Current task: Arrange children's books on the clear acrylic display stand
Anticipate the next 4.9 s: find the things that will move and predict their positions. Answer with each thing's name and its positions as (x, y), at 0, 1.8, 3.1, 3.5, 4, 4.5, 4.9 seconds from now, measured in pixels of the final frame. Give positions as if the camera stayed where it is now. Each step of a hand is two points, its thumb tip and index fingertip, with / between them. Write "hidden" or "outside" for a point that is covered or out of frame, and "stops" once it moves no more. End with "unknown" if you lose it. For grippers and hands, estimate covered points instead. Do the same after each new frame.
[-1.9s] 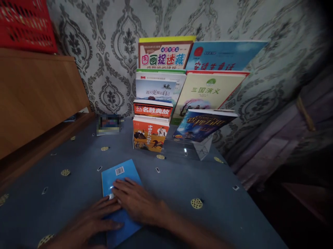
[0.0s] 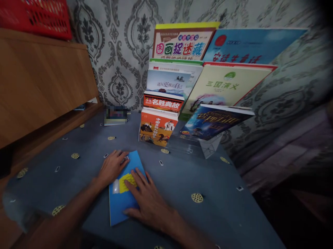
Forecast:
blue book with yellow heart: (126, 185) (142, 158) (124, 171) stops
left hand: (128, 158)/(129, 154) (116, 153)/(118, 149) (114, 158)/(105, 163) (117, 156)/(120, 148) (118, 157)/(121, 149) (129, 199)/(143, 189) (130, 197)/(141, 189)
right hand: (123, 215)/(124, 182) (169, 157)/(156, 166) (139, 159)/(137, 152) (118, 184)/(115, 169) (133, 154)/(127, 148) (135, 151)/(130, 145) (136, 150)/(130, 147)

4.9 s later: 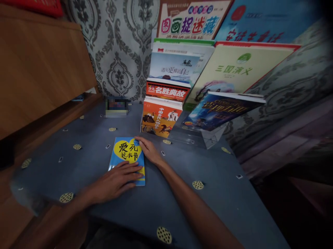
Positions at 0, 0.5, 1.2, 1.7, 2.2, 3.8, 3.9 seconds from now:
black book with blue lettering: (117, 105) (117, 105) (118, 103) (115, 105) (114, 114) (97, 125) (100, 135)
left hand: (134, 185)/(145, 177) (118, 127)/(121, 128) (119, 114)/(121, 109) (107, 113)/(106, 117) (110, 127)/(111, 126) (90, 125)/(87, 126) (100, 118)/(96, 118)

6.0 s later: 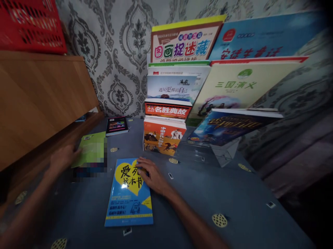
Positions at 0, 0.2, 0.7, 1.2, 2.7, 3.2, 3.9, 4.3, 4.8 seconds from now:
purple and magenta book with black back: (117, 125) (117, 125) (119, 125) (114, 120) (138, 192) (144, 194) (145, 173) (141, 207) (135, 206)
left hand: (87, 144)/(82, 148) (112, 134)/(110, 129) (122, 132)/(121, 129) (106, 122)/(106, 123) (125, 198)/(121, 173) (134, 188)/(133, 176) (130, 178)/(132, 168) (117, 196)/(130, 195) (120, 189)/(125, 175)
right hand: (139, 170)/(134, 166) (138, 171)/(134, 167) (139, 171)/(134, 166) (139, 171)/(134, 166) (149, 173)/(147, 167) (152, 177)/(151, 165) (148, 189)/(144, 176) (159, 177)/(155, 159) (149, 185)/(148, 171)

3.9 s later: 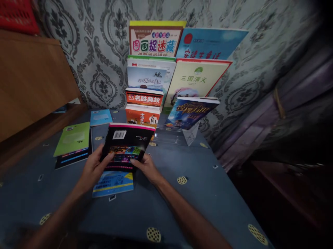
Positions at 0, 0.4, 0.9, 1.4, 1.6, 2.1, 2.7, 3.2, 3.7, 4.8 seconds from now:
purple and magenta book with black back: (126, 147) (124, 173) (119, 177) (118, 171) (116, 173) (117, 180) stops
left hand: (114, 152)/(116, 146) (104, 168)/(115, 167) (107, 167)/(111, 157) (142, 201)/(151, 184) (134, 211)/(149, 200) (106, 169)/(106, 155) (104, 168)/(100, 153) (101, 165)/(97, 149) (102, 166)/(99, 150) (102, 166)/(101, 153)
right hand: (130, 161)/(127, 154) (139, 152)/(137, 141) (131, 160)/(131, 151) (137, 151)/(131, 153) (131, 162)/(130, 153) (128, 162)/(123, 154) (116, 163)/(119, 151) (90, 216)/(86, 195) (113, 202)/(113, 179) (130, 183)/(129, 170)

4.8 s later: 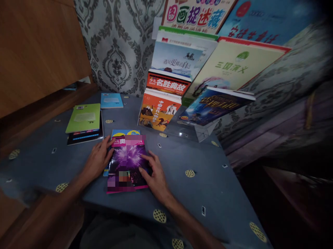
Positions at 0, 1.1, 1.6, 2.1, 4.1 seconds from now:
purple and magenta book with black back: (127, 163) (123, 142) (120, 162) (121, 160) (165, 148)
left hand: (113, 149)/(113, 136) (94, 141)/(119, 139) (109, 158)/(109, 152) (104, 154)/(109, 147) (143, 131)/(144, 138)
right hand: (140, 168)/(140, 156) (131, 158)/(118, 148) (108, 174)/(103, 171) (109, 150)/(106, 141) (182, 161)/(171, 157)

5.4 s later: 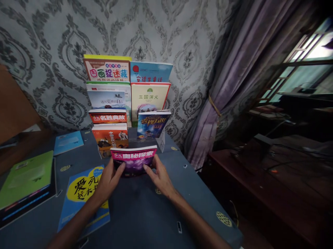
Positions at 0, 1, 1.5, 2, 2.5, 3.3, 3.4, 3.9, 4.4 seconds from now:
purple and magenta book with black back: (134, 160) (157, 119) (157, 120) (152, 121) (154, 123) stops
right hand: (144, 164)/(144, 155) (169, 119)/(168, 113) (167, 119)/(165, 117) (165, 120)/(163, 118) (164, 124)/(164, 120) (164, 126)/(161, 121) (164, 126)/(161, 121) (166, 126)/(165, 116) (168, 124)/(165, 119)

